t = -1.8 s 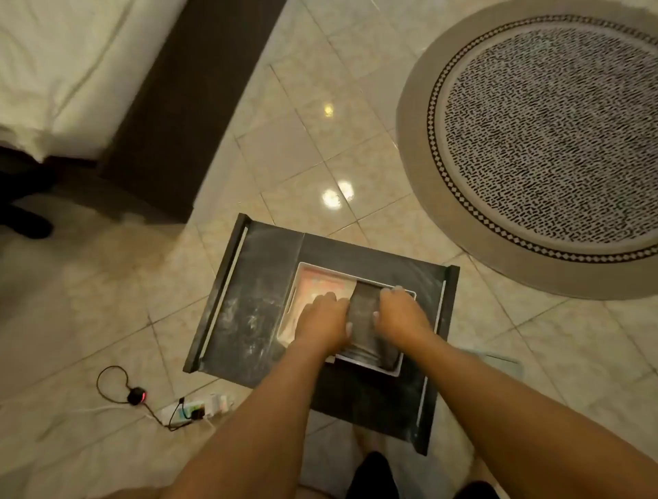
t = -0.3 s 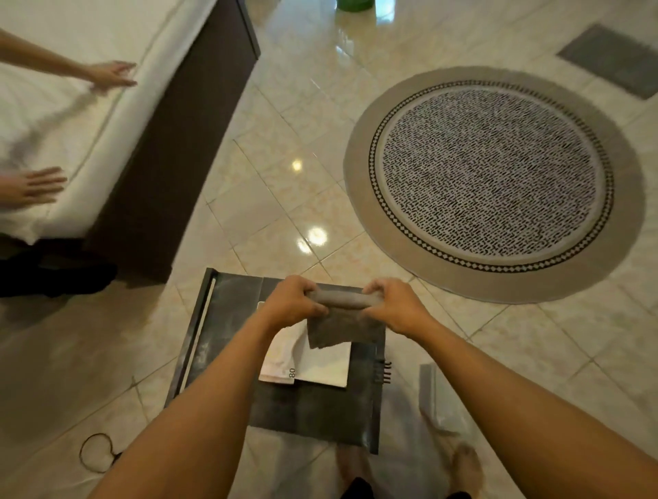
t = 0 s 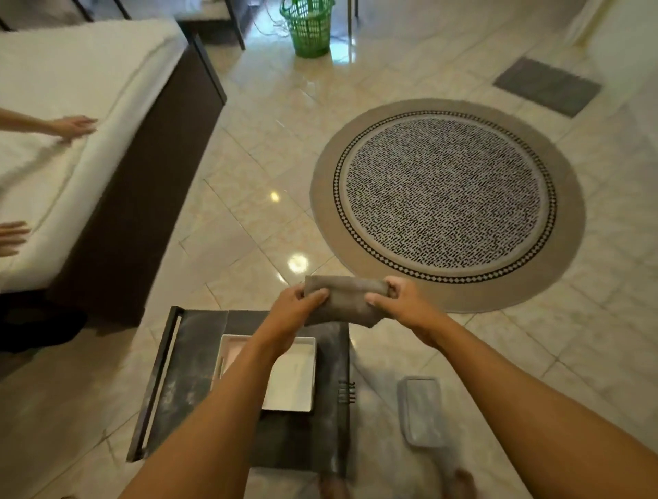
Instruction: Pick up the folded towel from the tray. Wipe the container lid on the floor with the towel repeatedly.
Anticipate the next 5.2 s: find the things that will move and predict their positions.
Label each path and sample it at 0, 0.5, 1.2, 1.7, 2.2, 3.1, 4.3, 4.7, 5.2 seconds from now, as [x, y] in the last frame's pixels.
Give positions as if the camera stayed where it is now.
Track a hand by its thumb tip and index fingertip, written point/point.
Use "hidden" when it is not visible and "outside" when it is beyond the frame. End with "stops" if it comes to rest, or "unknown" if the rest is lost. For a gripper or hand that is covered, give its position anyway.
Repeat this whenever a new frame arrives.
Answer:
folded grey-brown towel: [345, 298] [431, 346] [420, 367] [439, 446] [434, 447] [425, 417] [412, 415] [409, 411] [407, 418]
grey lidded plastic container: [422, 412] [422, 412] [422, 412] [422, 412] [422, 412] [422, 412] [409, 417] [407, 414] [403, 404]
left hand: [328, 292]/[330, 292] [408, 321]/[385, 302] [412, 376]/[403, 339] [425, 457]/[417, 408] [422, 456]/[417, 412] [436, 415]/[435, 388] [429, 410]/[430, 387] [424, 405]/[422, 382] [423, 413]/[418, 390]
right hand: [363, 300]/[367, 297] [454, 346]/[444, 324] [437, 379]/[423, 346] [457, 466]/[448, 421] [452, 464]/[446, 419] [439, 404]/[435, 384] [435, 415]/[430, 389] stops

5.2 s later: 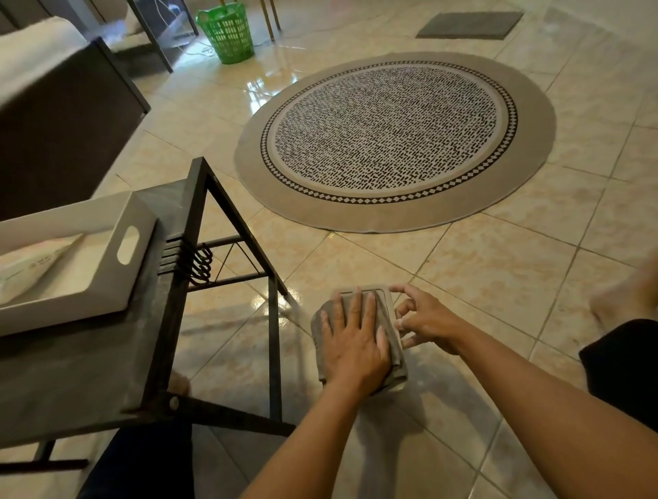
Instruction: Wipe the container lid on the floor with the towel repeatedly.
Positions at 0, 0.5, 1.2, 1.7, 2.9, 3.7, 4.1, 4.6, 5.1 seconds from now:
folded grey-brown towel: [356, 341] [352, 345] [348, 360] [356, 356] [349, 341] [347, 337] [339, 338] [345, 356] [341, 330]
left hand: [380, 325]/[365, 289] [378, 328]/[366, 291] [378, 347]/[365, 306] [387, 343]/[381, 304] [372, 326]/[361, 290] [369, 323]/[356, 287] [354, 323]/[339, 288] [366, 343]/[352, 305] [367, 313]/[356, 280]

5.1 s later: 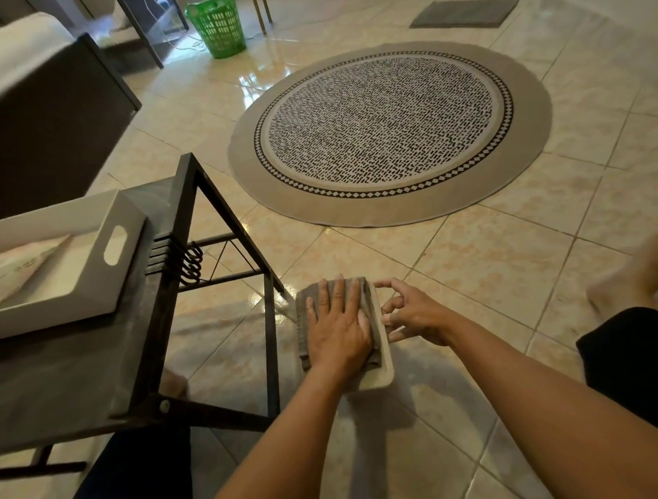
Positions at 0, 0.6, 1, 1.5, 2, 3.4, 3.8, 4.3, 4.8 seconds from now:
folded grey-brown towel: [337, 326] [352, 352] [347, 343] [359, 337] [352, 339] [363, 333] [355, 330] [353, 342] [326, 338]
grey lidded plastic container: [352, 342] [368, 324] [384, 324] [373, 329] [360, 332] [347, 340] [345, 333] [347, 330] [357, 325]
left hand: [362, 309]/[352, 275] [383, 339]/[363, 306] [380, 341]/[381, 303] [390, 321]/[383, 284] [380, 323]/[366, 287] [394, 318]/[389, 283] [386, 318]/[381, 281] [384, 332]/[379, 295] [348, 317]/[323, 287]
right hand: [386, 323]/[371, 289] [396, 333]/[413, 298] [405, 286]/[388, 271] [413, 313]/[395, 285] [407, 322]/[392, 291] [409, 325]/[384, 292] [406, 326]/[387, 291] [403, 325]/[386, 291] [402, 326]/[392, 287]

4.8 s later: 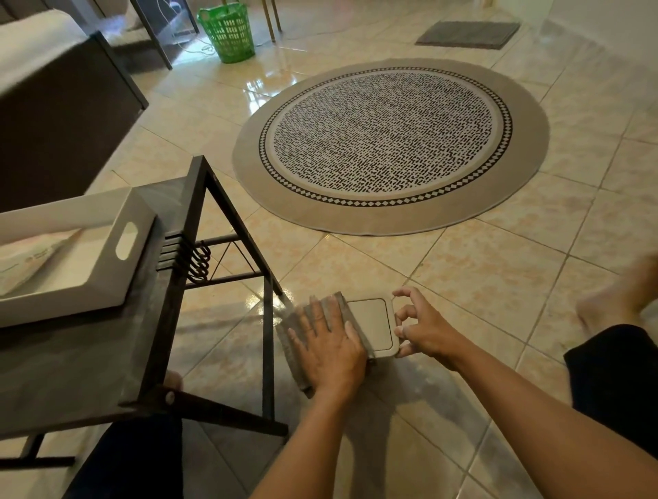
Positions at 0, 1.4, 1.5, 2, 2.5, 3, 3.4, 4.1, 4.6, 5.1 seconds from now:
folded grey-brown towel: [324, 342] [343, 341] [340, 339] [338, 338] [346, 358] [354, 364] [337, 333] [348, 341] [352, 372] [344, 334]
grey lidded plastic container: [355, 330] [351, 348] [351, 348] [353, 352] [351, 347] [353, 348] [347, 351] [351, 349] [347, 345] [353, 340]
left hand: [346, 321]/[323, 291] [364, 329]/[361, 294] [358, 325]/[349, 291] [352, 324]/[338, 291] [364, 349]/[351, 310] [381, 358]/[373, 318] [355, 320]/[347, 285] [370, 322]/[360, 288] [378, 361]/[363, 321] [327, 325]/[321, 324]
right hand: [398, 333]/[390, 295] [382, 330]/[363, 288] [383, 331]/[365, 290] [383, 337]/[364, 294] [385, 340]/[367, 298] [389, 341]/[368, 298] [382, 342]/[366, 294] [383, 334]/[361, 296] [385, 337]/[363, 298] [391, 323]/[374, 286]

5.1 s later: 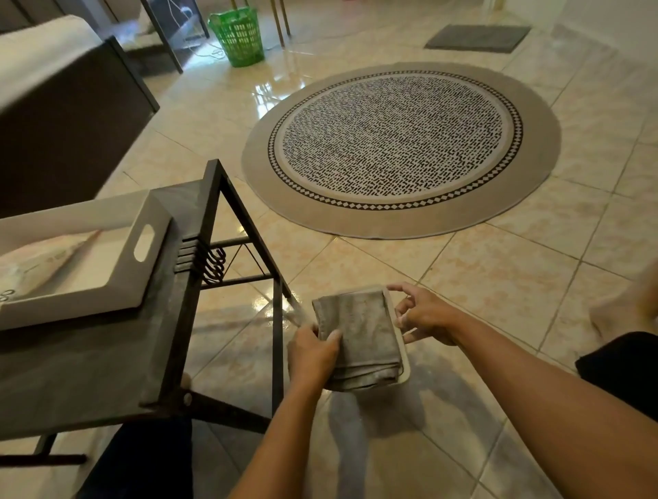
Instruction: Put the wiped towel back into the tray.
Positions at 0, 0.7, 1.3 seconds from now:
folded grey-brown towel: [356, 339] [265, 254] [53, 236]
left hand: [338, 329]/[332, 327] [228, 222]/[205, 207] [9, 216]/outside
right hand: [402, 327]/[385, 290] [291, 241]/[292, 167] [93, 237]/[91, 192]

